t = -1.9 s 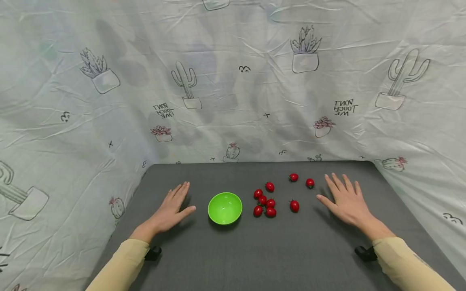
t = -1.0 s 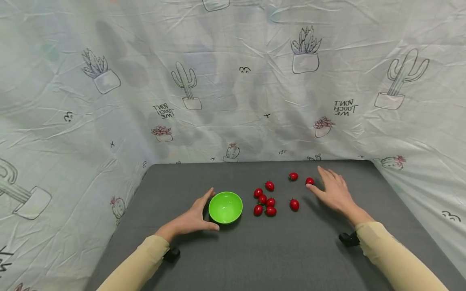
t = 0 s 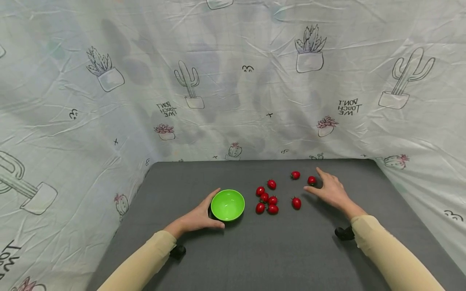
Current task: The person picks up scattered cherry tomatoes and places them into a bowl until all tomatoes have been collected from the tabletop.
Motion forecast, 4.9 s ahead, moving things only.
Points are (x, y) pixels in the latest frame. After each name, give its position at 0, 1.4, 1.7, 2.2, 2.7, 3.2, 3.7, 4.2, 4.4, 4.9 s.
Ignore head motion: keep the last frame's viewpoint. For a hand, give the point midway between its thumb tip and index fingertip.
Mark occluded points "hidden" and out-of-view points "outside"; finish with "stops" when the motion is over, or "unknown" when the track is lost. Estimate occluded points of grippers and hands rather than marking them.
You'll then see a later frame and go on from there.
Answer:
red cherry tomato: (312, 180) (312, 180) (312, 179) (311, 179) (311, 179) (313, 177) (304, 175) (288, 176) (281, 177) (266, 181)
right hand: (310, 178) (312, 182) (313, 180) (310, 179) (311, 179) (312, 177) (303, 175) (286, 178) (280, 179) (264, 182)

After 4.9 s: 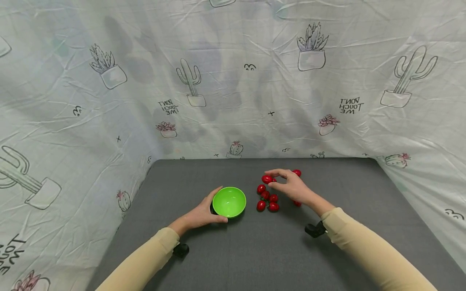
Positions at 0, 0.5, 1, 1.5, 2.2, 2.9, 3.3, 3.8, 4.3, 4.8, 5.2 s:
red cherry tomato: (267, 179) (251, 183) (241, 188) (234, 194) (230, 201) (227, 203) stops
right hand: (265, 180) (249, 184) (239, 190) (232, 196) (226, 203) (231, 196) (242, 187) (261, 178) (285, 169) (298, 167) (300, 169)

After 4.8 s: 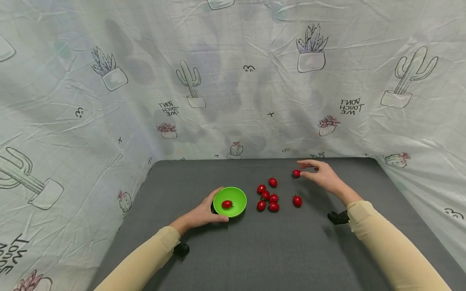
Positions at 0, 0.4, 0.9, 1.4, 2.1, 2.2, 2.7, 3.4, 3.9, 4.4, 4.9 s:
red cherry tomato: (296, 174) (296, 174) (296, 174) (296, 174) (296, 174) (296, 174) (298, 176) (298, 176) (295, 174) (287, 174) (277, 178)
right hand: (298, 169) (301, 171) (302, 172) (300, 172) (296, 174) (296, 174) (297, 176) (296, 176) (293, 174) (285, 174) (274, 179)

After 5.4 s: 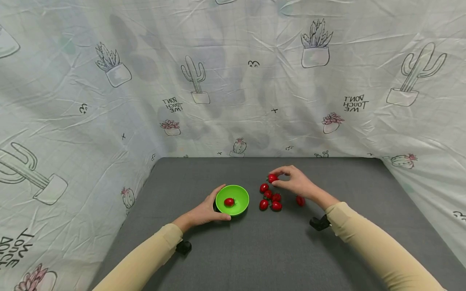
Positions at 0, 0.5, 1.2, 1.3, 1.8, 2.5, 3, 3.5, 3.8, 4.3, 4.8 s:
red cherry tomato: (272, 178) (263, 182) (247, 187) (244, 187) (238, 192) (235, 200) (235, 201) (236, 205) stops
right hand: (269, 180) (260, 183) (244, 189) (241, 189) (235, 194) (231, 202) (230, 203) (236, 196) (240, 192) (258, 184) (273, 182)

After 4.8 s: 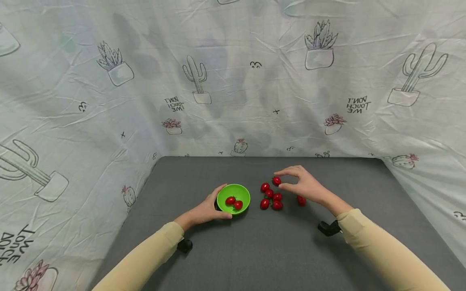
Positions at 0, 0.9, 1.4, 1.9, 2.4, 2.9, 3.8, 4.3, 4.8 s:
red cherry tomato: (301, 200) (301, 200) (301, 200) (301, 198) (301, 198) (300, 196) (295, 187) (286, 182) (273, 180)
right hand: (275, 181) (297, 190) (300, 197) (299, 200) (299, 200) (299, 199) (294, 189) (284, 183) (270, 182)

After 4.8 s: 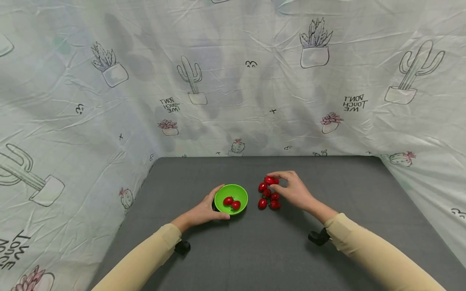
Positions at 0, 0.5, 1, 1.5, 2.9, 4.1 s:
red cherry tomato: (269, 180) (258, 181) (250, 180) (242, 180) (232, 190) (236, 201)
right hand: (267, 182) (255, 183) (248, 181) (239, 181) (229, 191) (232, 189)

